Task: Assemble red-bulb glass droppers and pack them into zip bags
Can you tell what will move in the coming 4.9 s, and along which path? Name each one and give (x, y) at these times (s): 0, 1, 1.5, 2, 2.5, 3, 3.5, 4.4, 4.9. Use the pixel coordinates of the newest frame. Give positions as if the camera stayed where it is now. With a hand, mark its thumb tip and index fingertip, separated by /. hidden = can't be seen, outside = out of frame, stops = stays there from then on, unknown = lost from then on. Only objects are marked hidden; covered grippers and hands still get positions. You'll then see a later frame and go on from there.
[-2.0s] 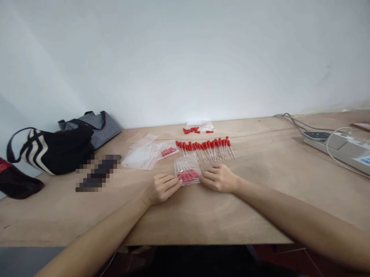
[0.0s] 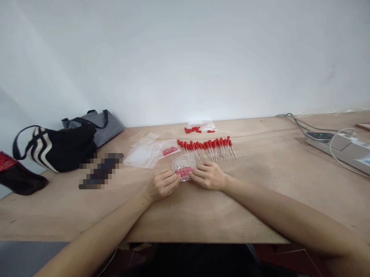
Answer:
left hand: (179, 180)/(183, 181) (179, 187)/(180, 183) (180, 186)/(174, 187) (179, 188)/(185, 174) (181, 180)/(186, 174) (180, 176)/(186, 170) (180, 176)/(184, 160) stops
right hand: (192, 177)/(191, 176) (194, 180)/(193, 175) (192, 186)/(191, 185) (193, 187)/(189, 185) (192, 188)/(189, 187) (192, 187)/(185, 182) (192, 185)/(187, 178) (183, 176)/(184, 175) (189, 175)/(186, 176)

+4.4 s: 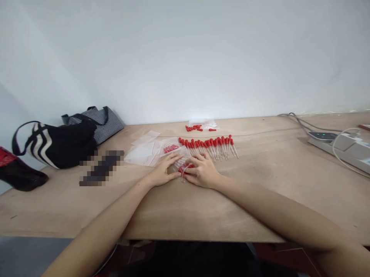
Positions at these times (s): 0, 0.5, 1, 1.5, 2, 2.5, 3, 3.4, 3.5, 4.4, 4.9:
clear zip bag of red droppers: (183, 165) (184, 164) (185, 163) (183, 162) (183, 161) (183, 161) (182, 162) (182, 162) (182, 162) (182, 171) (164, 145)
left hand: (181, 174)/(184, 157) (181, 174)/(184, 157) (188, 186)/(189, 171) (177, 176)/(184, 174) (175, 175)/(179, 174) (180, 173)/(182, 174) (184, 171)/(185, 173) (184, 172)/(185, 173) (181, 172)/(183, 174) (182, 174)/(174, 166) (164, 142)/(161, 141)
right hand: (184, 174)/(185, 173) (190, 173)/(187, 174) (200, 166)/(198, 166) (198, 165)/(198, 165) (199, 165)/(202, 169) (195, 167)/(197, 169) (193, 168)/(195, 170) (187, 170)/(191, 173) (189, 169)/(192, 172) (193, 180)/(193, 182) (201, 177)/(200, 177)

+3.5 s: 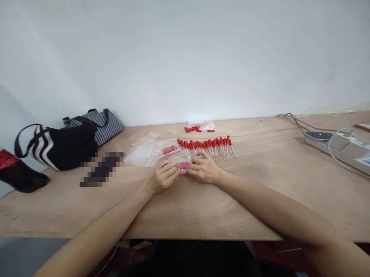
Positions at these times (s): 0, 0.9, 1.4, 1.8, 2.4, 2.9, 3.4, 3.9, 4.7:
clear zip bag of red droppers: (181, 162) (181, 171) (163, 146) (165, 150) stops
clear zip bag with red seal: hidden hidden hidden (139, 155) (141, 155) (181, 174) (184, 176) stops
left hand: (180, 172)/(182, 174) (181, 174)/(174, 166) (163, 143)/(160, 142) (159, 144)/(156, 142) (144, 152)/(145, 155) (193, 179)/(192, 182) (201, 190)/(199, 163) (201, 191)/(199, 163) (197, 189)/(193, 161)
right hand: (188, 169)/(191, 172) (191, 180)/(192, 182) (200, 177)/(199, 177) (199, 177)/(200, 177) (199, 177)/(200, 178) (205, 170)/(203, 170) (207, 174)/(202, 174) (208, 186)/(197, 183) (208, 191)/(195, 163)

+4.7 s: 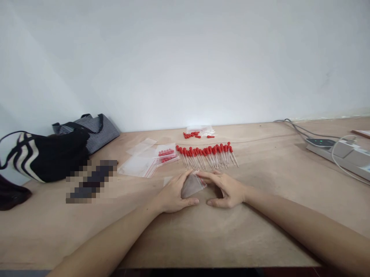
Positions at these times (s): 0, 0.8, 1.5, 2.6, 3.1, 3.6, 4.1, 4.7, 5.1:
red-bulb glass dropper: (233, 154) (233, 153) (222, 164) (188, 190) (188, 191) (188, 191) (186, 190) hidden hidden
red-bulb glass dropper: hidden hidden hidden (202, 157) (199, 153) (207, 172) (189, 185) hidden hidden
left hand: (198, 203)/(194, 170) (197, 195)/(195, 172) (197, 195)/(195, 172) (195, 197)/(192, 169) (189, 200)/(187, 173) (189, 198)/(186, 170) (188, 198)/(186, 169) (181, 200)/(185, 181) (181, 201)/(186, 183)
right hand: (211, 205)/(196, 173) (228, 142)/(231, 144) (228, 142)/(231, 151) (198, 151)/(198, 151) (196, 140)/(198, 145) (213, 159)/(218, 162) (195, 183)/(192, 184) (202, 165)/(202, 166) (189, 165)/(194, 160)

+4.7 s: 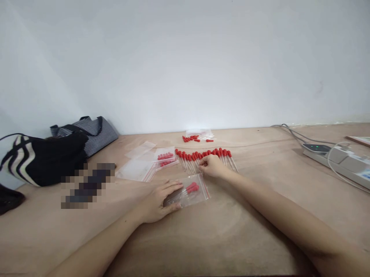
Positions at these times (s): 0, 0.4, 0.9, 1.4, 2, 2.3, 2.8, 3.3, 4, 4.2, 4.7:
red-bulb glass dropper: hidden (197, 161) (210, 157) (212, 176) (203, 185) (193, 194) (187, 195) hidden hidden hidden hidden
red-bulb glass dropper: hidden hidden hidden hidden hidden hidden hidden (200, 162) (191, 159) (214, 160) (213, 178)
right hand: (201, 169)/(201, 171) (188, 169)/(193, 164) (208, 165)/(208, 159) (211, 174)/(212, 172) (212, 179)/(212, 177) (204, 194)/(207, 187) (198, 190)/(204, 187) (199, 161)/(199, 163) (192, 146)/(192, 146) (214, 146)/(217, 145) (216, 167)/(221, 168)

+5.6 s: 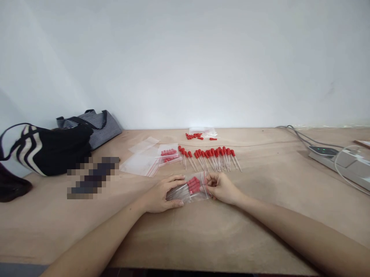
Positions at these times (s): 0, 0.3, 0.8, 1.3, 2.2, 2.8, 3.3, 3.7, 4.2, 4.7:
red-bulb glass dropper: (199, 161) (199, 161) (199, 161) (194, 153) (212, 177) (205, 192) (195, 195) (190, 199) stops
right hand: (198, 190)/(204, 189) (201, 194)/(203, 193) (197, 158)/(198, 161) (191, 154)/(191, 156) (213, 172)/(218, 172) (213, 195)/(205, 189) (209, 193)/(206, 194) (202, 199)/(203, 198) (200, 194)/(203, 192) (215, 185)/(209, 180)

